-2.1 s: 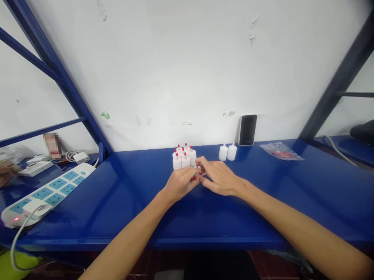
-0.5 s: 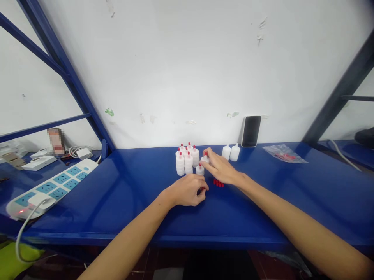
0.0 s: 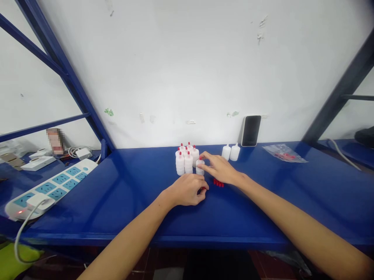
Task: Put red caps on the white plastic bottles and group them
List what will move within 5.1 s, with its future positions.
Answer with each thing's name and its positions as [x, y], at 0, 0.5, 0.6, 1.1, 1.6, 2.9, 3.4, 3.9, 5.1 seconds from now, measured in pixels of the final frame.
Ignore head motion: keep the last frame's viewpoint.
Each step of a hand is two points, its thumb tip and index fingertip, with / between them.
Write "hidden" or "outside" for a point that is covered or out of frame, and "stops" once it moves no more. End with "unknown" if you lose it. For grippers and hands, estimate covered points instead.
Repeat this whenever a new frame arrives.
white plastic bottle: [200, 165] [208, 164] [207, 166] [214, 176] [205, 174] [202, 167] [202, 164] stops
white nozzle top: hidden hidden hidden hidden hidden [194, 164] [206, 184] [207, 183] [205, 170]
left hand: [204, 191]/[207, 193] [205, 170]/[206, 168] [207, 170]/[208, 169] [216, 183]/[211, 171] [205, 176]/[202, 159] [189, 165]/[194, 162] [203, 184]/[205, 184] [204, 183]/[206, 182] [201, 172]/[202, 167]
right hand: [199, 165]/[200, 162] [207, 158]/[202, 161] [206, 159]/[201, 163] [207, 167]/[202, 158] [205, 166]/[199, 162] [200, 162]/[202, 159] [226, 172]/[221, 170] [224, 177]/[222, 178] [208, 178]/[202, 161]

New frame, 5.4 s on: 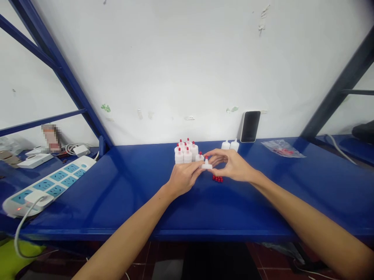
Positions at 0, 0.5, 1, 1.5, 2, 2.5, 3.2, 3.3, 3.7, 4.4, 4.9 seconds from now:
white nozzle top: [206, 165] [201, 152] hidden hidden hidden hidden hidden hidden hidden hidden hidden
white plastic bottle: [234, 146] [234, 146] [234, 146] [234, 146] [238, 149] [239, 153] [234, 154] [229, 153] [223, 156] stops
left hand: [202, 168]/[204, 163] [203, 176]/[204, 170] [201, 175]/[201, 166] [203, 175]/[204, 167] [212, 186]/[218, 186] [215, 181]/[222, 177] [215, 185]/[219, 185] [215, 187]/[218, 186] [214, 194]/[218, 190] [213, 191]/[205, 190] [224, 190]/[207, 185]
right hand: [208, 171]/[202, 158] [205, 157]/[198, 145] [203, 156]/[199, 142] [240, 138]/[240, 137] [239, 144]/[236, 142] [238, 141]/[234, 146] [228, 145]/[231, 148] [221, 150]/[224, 152] [213, 155]/[212, 156] stops

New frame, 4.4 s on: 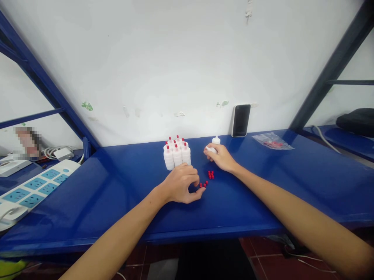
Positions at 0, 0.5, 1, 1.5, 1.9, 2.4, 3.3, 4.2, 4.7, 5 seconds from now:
white plastic bottle: [212, 152] [211, 152] [210, 152] [204, 161] [201, 167] [200, 174] [209, 149] [196, 169] [195, 174] [197, 175]
left hand: [204, 189]/[196, 189] [216, 188]/[199, 183] [213, 185]/[200, 186] [193, 166]/[185, 177] [194, 172]/[185, 178] [197, 177]/[189, 182] [176, 168]/[159, 175] [190, 171]/[181, 176] [196, 180]/[185, 180] [196, 181]/[185, 181]
right hand: [205, 151]/[206, 155] [204, 152]/[205, 154] [203, 152]/[204, 155] [199, 162]/[199, 163] [194, 170]/[199, 175] [194, 179]/[205, 178] [204, 151]/[203, 149] [191, 171]/[188, 171] [192, 176]/[196, 181] [186, 180]/[200, 183]

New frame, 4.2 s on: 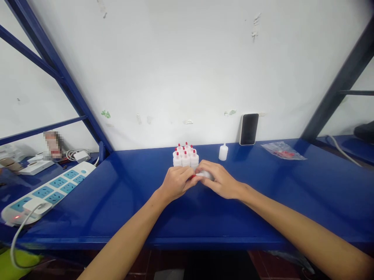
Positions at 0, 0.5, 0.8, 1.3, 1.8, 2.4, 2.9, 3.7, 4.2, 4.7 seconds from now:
white plastic bottle: [205, 175] [205, 180] [207, 181] [204, 177] [213, 166] hidden hidden [181, 180] stops
left hand: [200, 177]/[191, 181] [205, 186]/[194, 185] [205, 187]/[194, 187] [201, 179]/[191, 184] [186, 175]/[169, 182] [207, 183]/[195, 183] [210, 187]/[197, 185] [185, 171]/[170, 178] [190, 172]/[178, 171] [201, 179]/[198, 177]
right hand: [200, 177]/[197, 177] [202, 182]/[206, 187] [196, 185]/[209, 189] [200, 175]/[202, 181] [203, 166]/[210, 174] [199, 180]/[201, 185] [201, 182]/[203, 186] [198, 175]/[198, 176] [200, 172]/[199, 174] [200, 176]/[199, 180]

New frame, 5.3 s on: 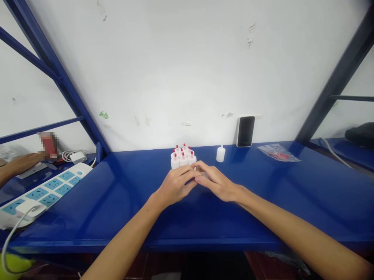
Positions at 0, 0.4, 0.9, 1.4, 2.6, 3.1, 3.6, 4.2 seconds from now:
white plastic bottle: [178, 181] [178, 181] [179, 181] [177, 177] [177, 177] [177, 177] [178, 177] [177, 171]
left hand: [199, 180]/[203, 177] [175, 166]/[171, 170] [183, 172]/[182, 172] [214, 197]/[217, 186] [200, 180]/[204, 176] [170, 159]/[170, 161] [178, 164]/[175, 166] [229, 190]/[210, 181]
right hand: [196, 178]/[191, 175] [207, 163]/[204, 165] [207, 159]/[212, 162] [208, 156]/[206, 160] [202, 176]/[206, 182] [214, 151]/[218, 150] [218, 150]/[217, 149] [214, 154]/[214, 154]

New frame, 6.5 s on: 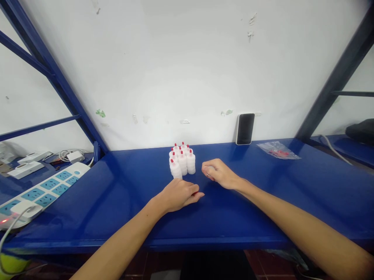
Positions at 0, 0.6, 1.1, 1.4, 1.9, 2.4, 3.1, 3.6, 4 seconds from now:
white plastic bottle: [209, 169] [201, 171] [200, 180] [207, 171] [201, 187] [198, 182] [204, 185] [200, 166] [191, 177]
left hand: [203, 194]/[191, 198] [204, 198]/[192, 202] [198, 187]/[195, 191] [199, 187]/[194, 187] [200, 185]/[188, 189] [199, 184]/[187, 187] [202, 192]/[192, 192] [210, 209]/[195, 207] [210, 210]/[195, 208]
right hand: [203, 168]/[211, 177] [196, 176]/[203, 176] [198, 184]/[200, 181] [202, 173]/[201, 173] [195, 179]/[201, 188] [197, 183]/[203, 187] [193, 191]/[207, 196] [200, 171]/[198, 169] [190, 180]/[188, 173]

